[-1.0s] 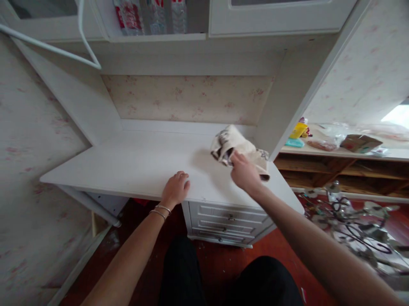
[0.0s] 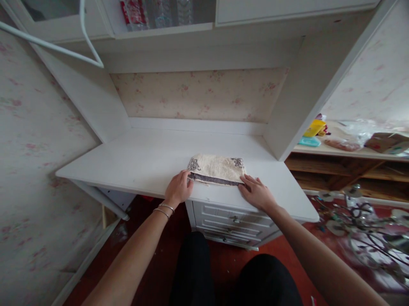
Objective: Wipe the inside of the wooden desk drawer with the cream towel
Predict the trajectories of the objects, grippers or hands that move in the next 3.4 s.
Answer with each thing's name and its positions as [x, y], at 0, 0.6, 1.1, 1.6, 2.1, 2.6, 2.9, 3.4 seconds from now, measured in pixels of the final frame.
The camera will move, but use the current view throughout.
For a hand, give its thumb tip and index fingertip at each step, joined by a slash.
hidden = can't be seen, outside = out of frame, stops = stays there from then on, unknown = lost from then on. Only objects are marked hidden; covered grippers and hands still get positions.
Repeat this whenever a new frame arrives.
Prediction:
left hand: [190, 180]/[191, 173] [191, 179]/[189, 181] [190, 180]/[188, 188] stops
right hand: [240, 185]/[239, 178] [289, 184]/[296, 182] unknown

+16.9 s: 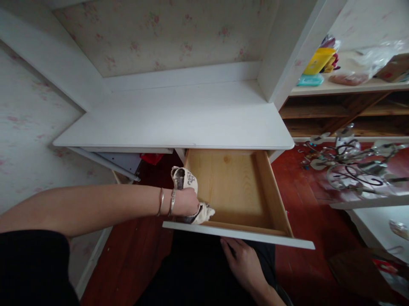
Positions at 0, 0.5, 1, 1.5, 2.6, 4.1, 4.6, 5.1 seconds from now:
cream patterned towel: [190, 197] [196, 170] [195, 177] [192, 206] [298, 189] [223, 173] [200, 193] [181, 209]
white-fronted wooden drawer: [231, 196] [231, 194] [231, 194] [234, 192] [229, 186] [237, 196] [231, 169] [223, 158]
left hand: [195, 203]/[188, 204] [194, 167]/[194, 167] [183, 172]/[195, 172] [170, 216]/[193, 210] [283, 206]/[299, 200] [222, 152]/[229, 147] unknown
right hand: [225, 241]/[219, 240] [225, 242]/[218, 241] [225, 242]/[219, 242] [223, 242]/[219, 242] [224, 239]/[219, 242] [225, 234]/[221, 239] [222, 188]/[217, 189] [220, 160]/[219, 161]

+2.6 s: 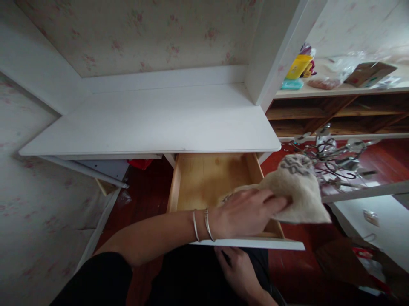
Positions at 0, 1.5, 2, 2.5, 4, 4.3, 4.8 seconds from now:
cream patterned towel: [288, 194] [213, 180] [190, 202] [171, 221] hidden [184, 169] [180, 166]
white-fronted wooden drawer: [220, 191] [229, 201] [222, 173] [214, 162] stops
left hand: [274, 212]/[288, 204] [211, 158]/[219, 152] unknown
right hand: [218, 248]/[212, 251] [218, 242]/[214, 248] [214, 193]/[209, 194] [211, 163]/[210, 165] [258, 126]/[262, 125] stops

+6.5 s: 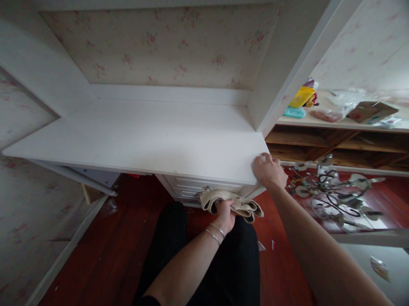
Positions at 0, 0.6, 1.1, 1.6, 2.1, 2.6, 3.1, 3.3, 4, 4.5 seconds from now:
cream patterned towel: hidden [175, 193] [169, 188] [220, 194] [238, 203] [236, 205] [190, 193] [168, 188] [177, 145] [175, 141]

